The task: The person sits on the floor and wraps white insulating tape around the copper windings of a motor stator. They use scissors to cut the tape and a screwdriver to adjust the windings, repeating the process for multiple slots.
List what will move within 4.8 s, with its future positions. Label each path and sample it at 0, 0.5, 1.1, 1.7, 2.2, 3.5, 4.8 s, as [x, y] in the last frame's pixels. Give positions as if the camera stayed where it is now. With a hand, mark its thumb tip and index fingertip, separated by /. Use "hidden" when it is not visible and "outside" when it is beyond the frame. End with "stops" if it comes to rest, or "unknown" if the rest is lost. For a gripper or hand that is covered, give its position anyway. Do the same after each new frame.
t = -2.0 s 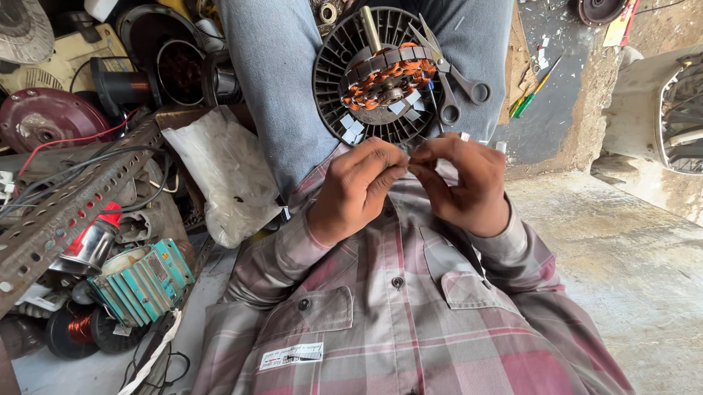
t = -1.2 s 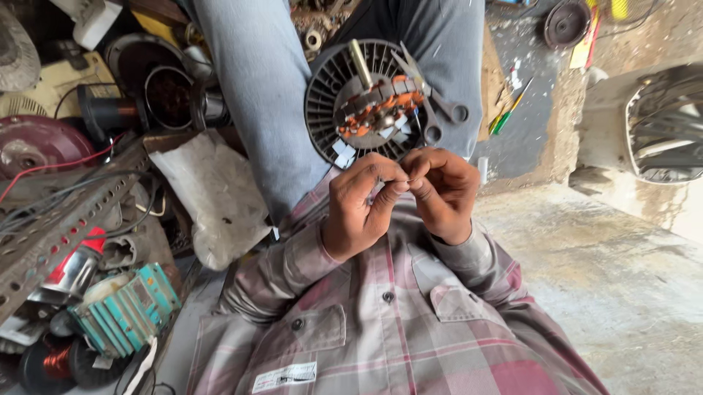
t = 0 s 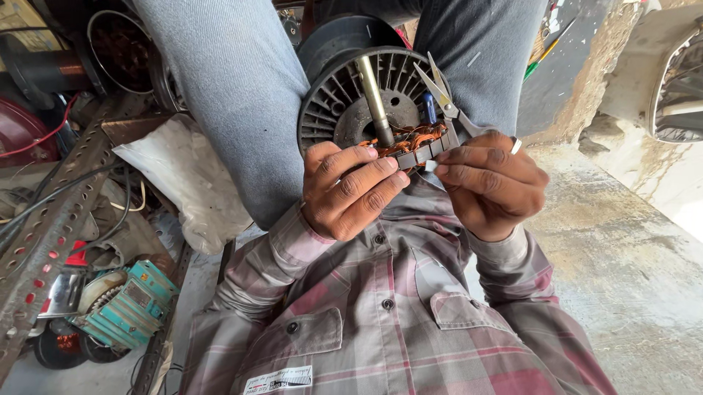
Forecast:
copper-wound motor stator with shaft: [404, 148] [419, 154] [431, 154] [443, 150] [443, 146] [432, 148] [409, 151]
small white insulation strip: [431, 166] [436, 177] [479, 169] [460, 171] [460, 171] [445, 167] hidden
left hand: [399, 182]/[405, 173] [410, 183]/[415, 178] [455, 164]/[432, 141] [453, 169]/[443, 157] [453, 167]/[451, 161] [429, 177]/[435, 167] [444, 188]/[420, 175]
right hand: [442, 165]/[444, 168] [448, 180]/[444, 177] [481, 168]/[495, 170] [475, 171]/[475, 168] [478, 172]/[475, 168] [456, 167]/[456, 162] [458, 201]/[502, 173]

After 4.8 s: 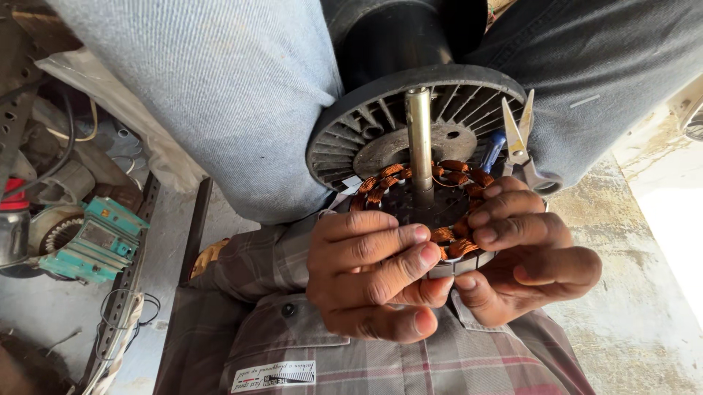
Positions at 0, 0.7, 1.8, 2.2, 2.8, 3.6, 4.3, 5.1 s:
copper-wound motor stator with shaft: [424, 214] [431, 213] [439, 212] stops
small white insulation strip: hidden hidden hidden [413, 255] [420, 295] [417, 319] [419, 323] [438, 308]
left hand: [451, 288]/[424, 326] [447, 251]/[494, 271] [336, 256]/[325, 250] [406, 284]/[400, 266] [417, 334]/[415, 316] [411, 342]/[411, 324] [421, 344]/[416, 329] [434, 329]/[428, 312]
right hand: [461, 277]/[527, 266] [477, 253]/[618, 259] [382, 187]/[378, 187] [422, 242]/[424, 238] [437, 278]/[432, 267] [415, 319]/[416, 300] [425, 317]/[427, 305] [437, 295]/[447, 292]

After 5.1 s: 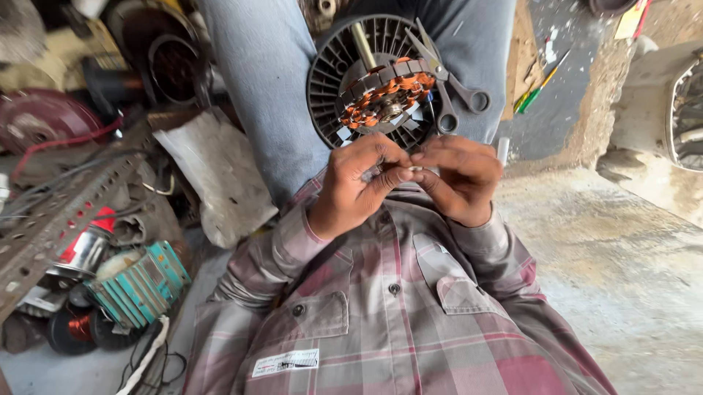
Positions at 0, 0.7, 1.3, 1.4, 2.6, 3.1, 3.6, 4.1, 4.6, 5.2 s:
copper-wound motor stator with shaft: [386, 94] [398, 96] [397, 99] [398, 100] [389, 84] [383, 65] [382, 84] [387, 92] [385, 97] [353, 117]
small white insulation strip: [415, 169] [413, 105] [409, 107] [409, 107] hidden [414, 121] [409, 105] [422, 127] hidden hidden
left hand: [413, 173]/[405, 166] [393, 124]/[395, 109] [406, 131]/[405, 111] [407, 131]/[406, 112] [402, 102]/[397, 31] [395, 106]/[383, 31] [409, 94]/[376, 65] [402, 110]/[389, 99] [388, 93]/[380, 74] [395, 158]/[354, 125]
right hand: [415, 171]/[419, 159] [423, 106]/[423, 102] [424, 110]/[415, 97] [424, 110]/[415, 99] [422, 108]/[408, 92] [417, 121]/[418, 111] [433, 129]/[455, 104] [418, 130]/[441, 117] [408, 95]/[412, 101] [393, 149]/[394, 143]

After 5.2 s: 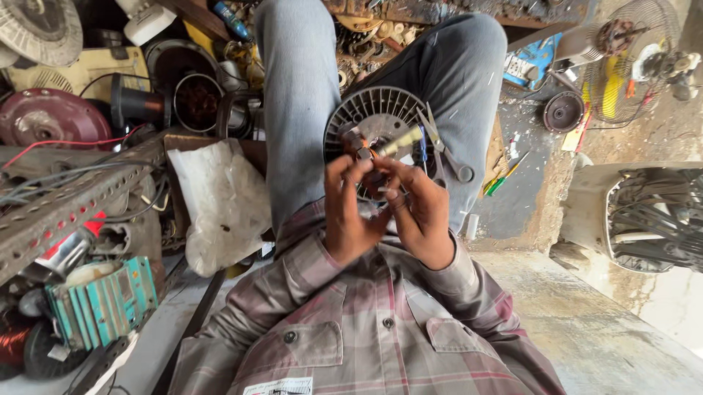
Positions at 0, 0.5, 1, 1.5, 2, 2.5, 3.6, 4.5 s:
copper-wound motor stator with shaft: [364, 160] [391, 146] [396, 149] [394, 145] [393, 153] [393, 157] [396, 158] [397, 162]
left hand: [394, 198]/[367, 164] [391, 157]/[391, 140] [402, 162]/[402, 135] [401, 148]/[401, 126] [398, 152]/[398, 134] [397, 163]/[400, 143] [408, 156]/[399, 138] [407, 167]/[394, 145]
right hand: [393, 190]/[395, 186] [431, 161]/[434, 160] [430, 151]/[434, 155] [429, 150]/[429, 148] [436, 164]/[422, 157] [420, 164]/[418, 151] [421, 158]/[431, 154] [418, 161]/[439, 153]

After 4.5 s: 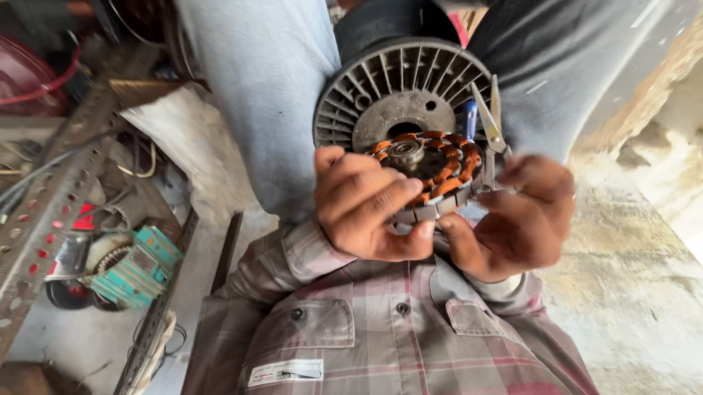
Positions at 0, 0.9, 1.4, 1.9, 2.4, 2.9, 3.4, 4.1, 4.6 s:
copper-wound motor stator with shaft: [421, 176] [412, 145] [419, 157] stops
small white insulation strip: hidden hidden hidden [398, 243] [413, 274] [414, 285] [414, 302] [421, 292] [425, 291]
left hand: [427, 227]/[413, 181] [412, 175]/[385, 146] [275, 236]/[294, 198] [402, 257]/[396, 243] [412, 297]/[411, 289] [418, 306]/[409, 295] [416, 319]/[404, 300] [414, 309]/[411, 303] [422, 312]/[417, 300]
right hand: [448, 209]/[486, 193] [451, 201]/[451, 189] [369, 196]/[369, 191] [409, 239]/[405, 234] [429, 265]/[421, 255] [421, 274]/[420, 268] [422, 289]/[420, 296] [425, 284]/[425, 271] [426, 273]/[429, 270]

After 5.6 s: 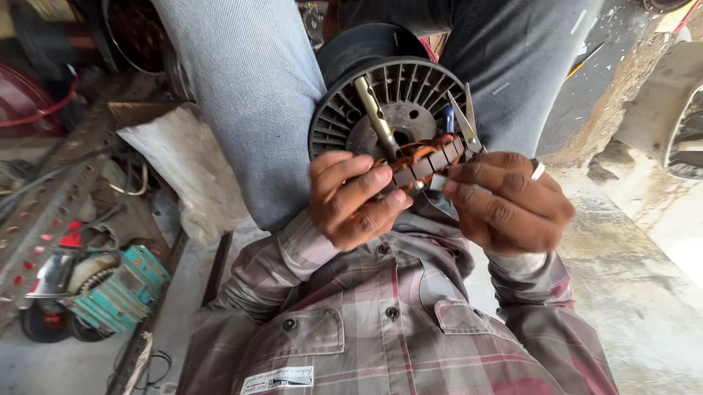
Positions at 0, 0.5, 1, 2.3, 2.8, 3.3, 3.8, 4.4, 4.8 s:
copper-wound motor stator with shaft: [410, 168] [414, 168] [416, 166] [397, 150] [400, 156] [402, 159] [405, 163] stops
small white insulation strip: [438, 183] [438, 192] [427, 192] [423, 183] [428, 187] [437, 197] hidden hidden hidden
left hand: [404, 199]/[400, 196] [423, 205]/[419, 201] [425, 207]/[421, 194] [437, 200]/[377, 122] [433, 211]/[393, 145] [429, 193]/[403, 200] [436, 204]/[427, 196] [243, 224]/[229, 198] [324, 216]/[313, 201]
right hand: [453, 179]/[452, 178] [466, 187]/[450, 194] [444, 184]/[438, 183] [438, 181]/[435, 156] [436, 191]/[438, 145] [454, 200]/[457, 170] [465, 193]/[474, 155] [362, 198]/[351, 188] [376, 193]/[368, 191]

